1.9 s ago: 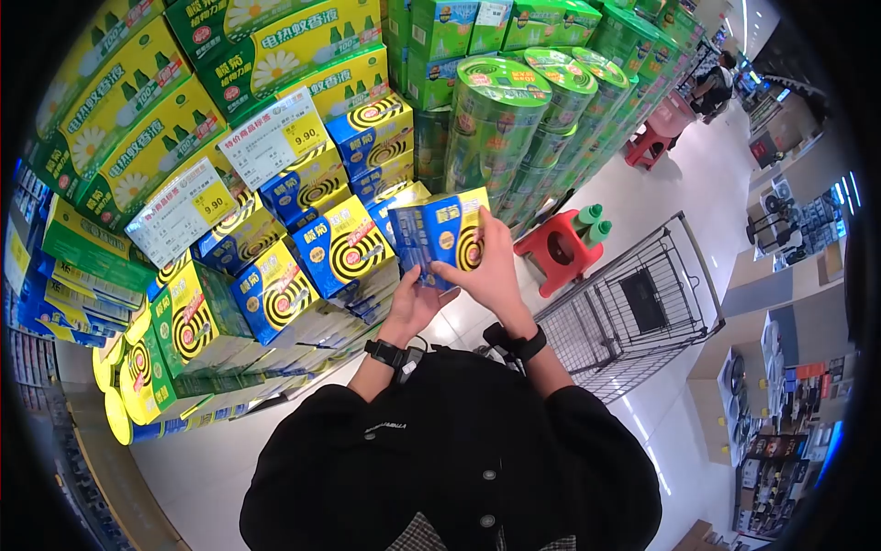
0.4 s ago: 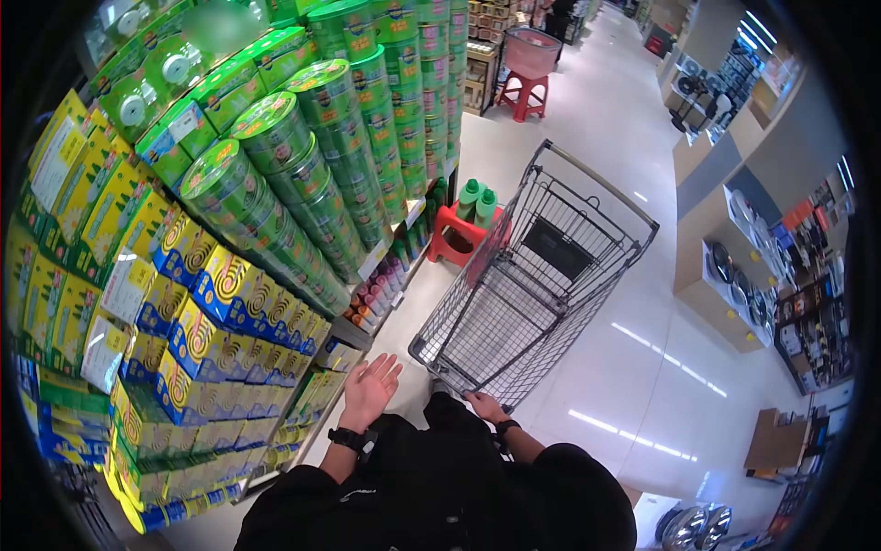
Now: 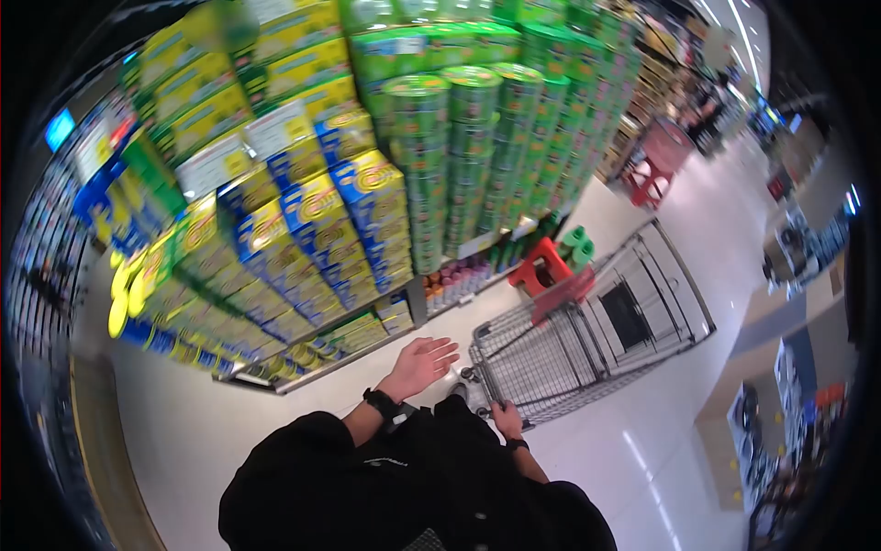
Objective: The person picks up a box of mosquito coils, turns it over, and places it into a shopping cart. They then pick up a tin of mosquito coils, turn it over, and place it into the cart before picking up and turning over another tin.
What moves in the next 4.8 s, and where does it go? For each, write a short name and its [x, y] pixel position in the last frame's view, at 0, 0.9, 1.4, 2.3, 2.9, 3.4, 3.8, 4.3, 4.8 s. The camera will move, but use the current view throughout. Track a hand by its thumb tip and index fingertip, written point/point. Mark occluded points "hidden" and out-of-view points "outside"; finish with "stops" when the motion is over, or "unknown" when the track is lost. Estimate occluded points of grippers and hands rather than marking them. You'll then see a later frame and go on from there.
metal wire shopping cart: [585, 335] [544, 398] [542, 402] [472, 487] outside outside outside outside outside
left hand: [430, 339]/[450, 342] [251, 500]/[257, 490] [226, 491]/[232, 482] [212, 525]/[220, 522] outside outside outside outside outside
right hand: [493, 402]/[502, 405] [481, 451]/[505, 442] [464, 452]/[481, 455] [395, 513]/[420, 509] outside outside outside/[452, 539] outside outside

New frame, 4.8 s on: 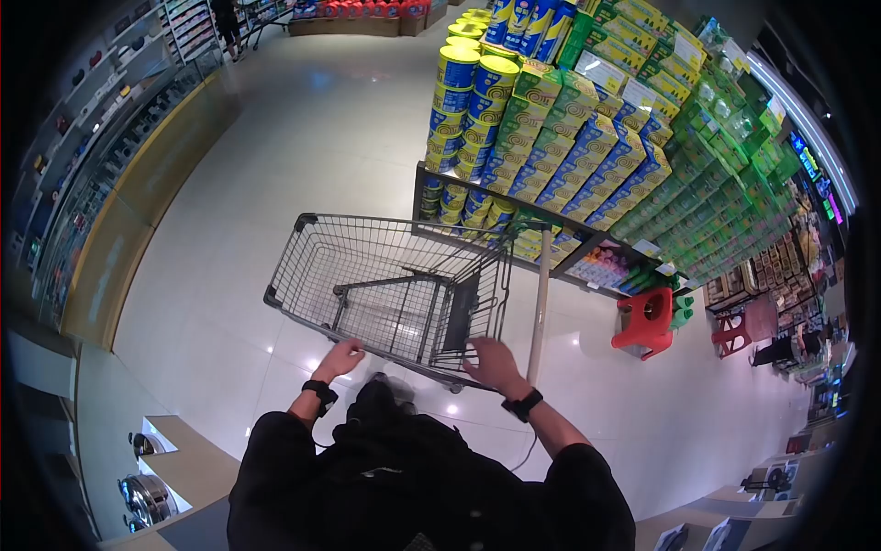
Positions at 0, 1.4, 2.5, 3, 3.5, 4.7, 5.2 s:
metal wire shopping cart: [402, 296] [309, 256] [322, 177] [321, 125] [336, 79] [388, 33] [407, 23]
left hand: [364, 354]/[361, 347] [290, 403]/[290, 399] [260, 289]/[258, 289] [247, 191]/[249, 194] [277, 122]/[277, 123] [346, 51]/[346, 52] [370, 36]/[369, 37]
right hand: [467, 363]/[469, 344] [413, 357]/[421, 348] [378, 260]/[384, 262] [344, 190]/[352, 194] [351, 126]/[360, 129] [396, 52]/[400, 54] [413, 41]/[418, 43]

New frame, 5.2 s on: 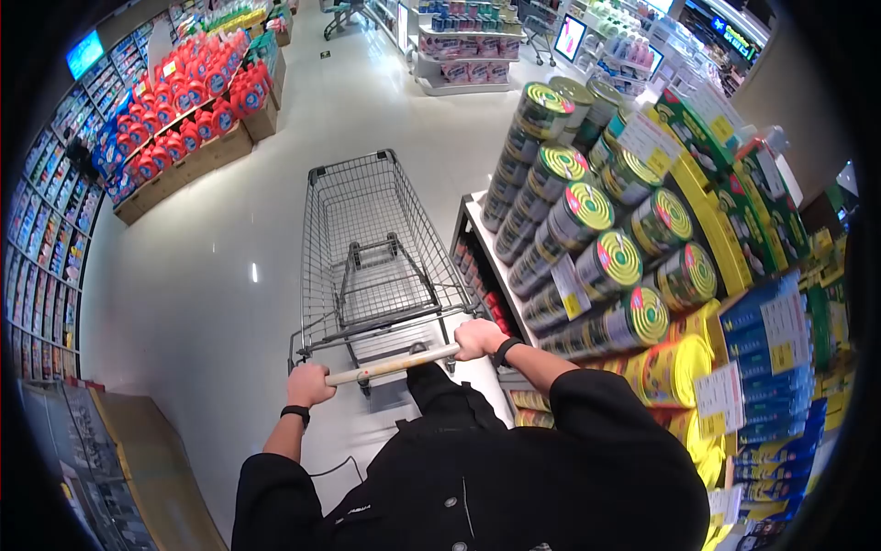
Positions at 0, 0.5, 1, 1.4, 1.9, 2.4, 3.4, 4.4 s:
metal wire shopping cart: [372, 255] [377, 157] [384, 107] [403, 80] [440, 61] [475, 52] [547, 57] [601, 76]
left hand: [328, 387]/[324, 382] [316, 260]/[313, 258] [314, 170]/[313, 170] [336, 119]/[335, 120] [374, 84]/[373, 85] [408, 64]/[407, 64] [498, 54]/[496, 54] [565, 68]/[563, 68]
right hand: [459, 356]/[468, 346] [431, 241]/[441, 238] [407, 175]/[417, 177] [411, 134]/[422, 138] [436, 98]/[443, 103] [457, 76]/[463, 81] [531, 75]/[536, 81] [596, 96]/[600, 98]

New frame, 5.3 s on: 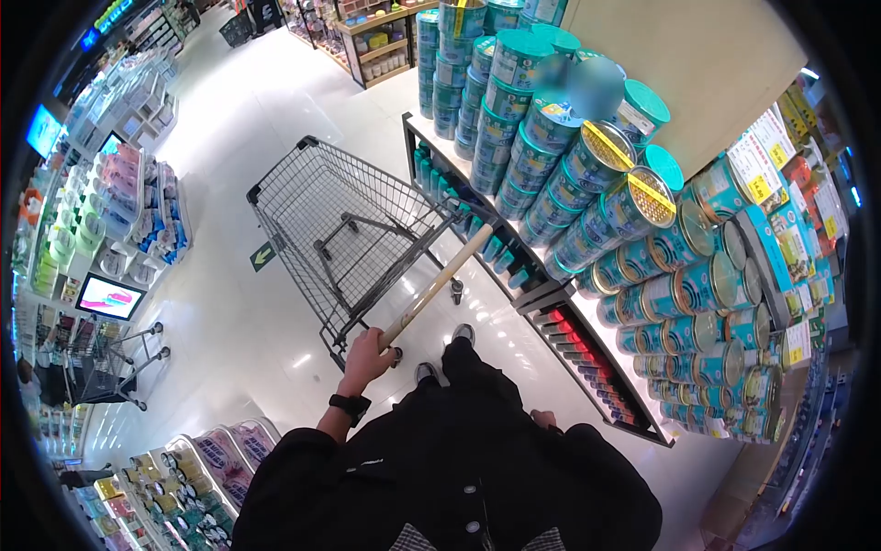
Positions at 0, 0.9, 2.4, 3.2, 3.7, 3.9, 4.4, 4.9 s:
metal wire shopping cart: [351, 241] [376, 203] [342, 186] [332, 192] [300, 200] [286, 203] [272, 221] [279, 257]
left hand: [393, 350]/[382, 338] [462, 242]/[461, 226] [432, 240]/[432, 227] [422, 248]/[424, 236] [367, 272]/[362, 267] [386, 246]/[365, 255] [329, 297]/[321, 294] [310, 383]/[301, 377]
right hand: [530, 411]/[534, 420] [522, 280]/[523, 274] [497, 51]/[527, 44] stops

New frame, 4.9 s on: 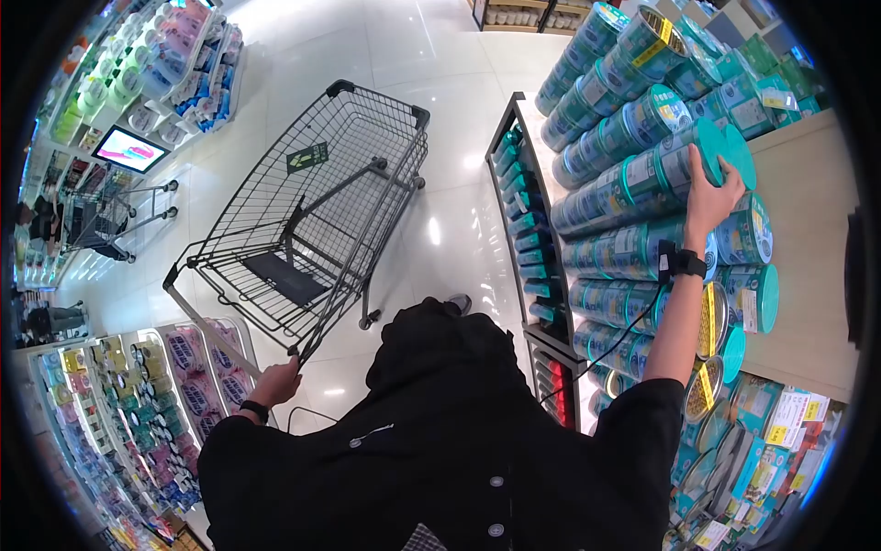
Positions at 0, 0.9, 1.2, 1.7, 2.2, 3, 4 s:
metal wire shopping cart: [310, 220] [302, 271] [301, 280] [328, 291] [361, 292] [352, 461] [396, 484]
left hand: [299, 377]/[292, 366] [380, 303]/[361, 305] [371, 325]/[352, 329] [382, 335]/[364, 342] [398, 348]/[381, 349] [543, 282]/[528, 267] [534, 291]/[523, 276]
right hand: [693, 148]/[721, 158] [604, 300]/[610, 296] [585, 348]/[589, 345] [568, 374]/[571, 371] [557, 415]/[559, 414] [400, 414]/[390, 408] [434, 425]/[422, 424]

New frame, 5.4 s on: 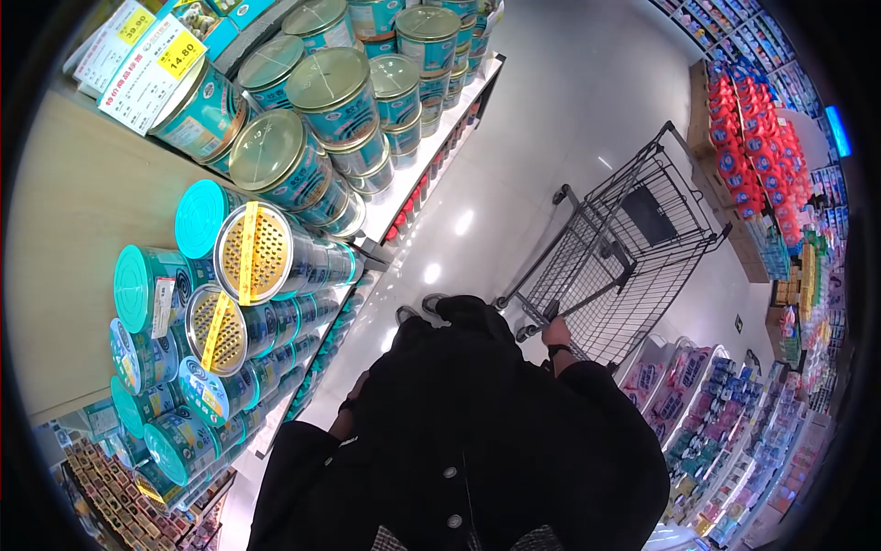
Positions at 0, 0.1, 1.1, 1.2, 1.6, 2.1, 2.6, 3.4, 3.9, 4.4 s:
metal wire shopping cart: [619, 255] [621, 251] [583, 223] [581, 222] [574, 234] [579, 249] [574, 268] [547, 314] [552, 304] [554, 310]
left hand: [373, 371]/[373, 376] [373, 371]/[373, 375] [379, 393]/[381, 392] [379, 395]/[380, 394] [378, 410]/[379, 406] [390, 414]/[396, 411] [357, 417]/[359, 413] [238, 502]/[218, 513] [195, 465]/[175, 488] [197, 464]/[178, 488]
right hand: [547, 326]/[553, 323] [548, 317]/[554, 315] [523, 286]/[535, 275] [521, 284]/[530, 277] [521, 289]/[526, 292] [513, 316]/[519, 319] [494, 331]/[495, 328] [472, 368]/[486, 356] [468, 365]/[475, 361] [464, 372]/[473, 370]

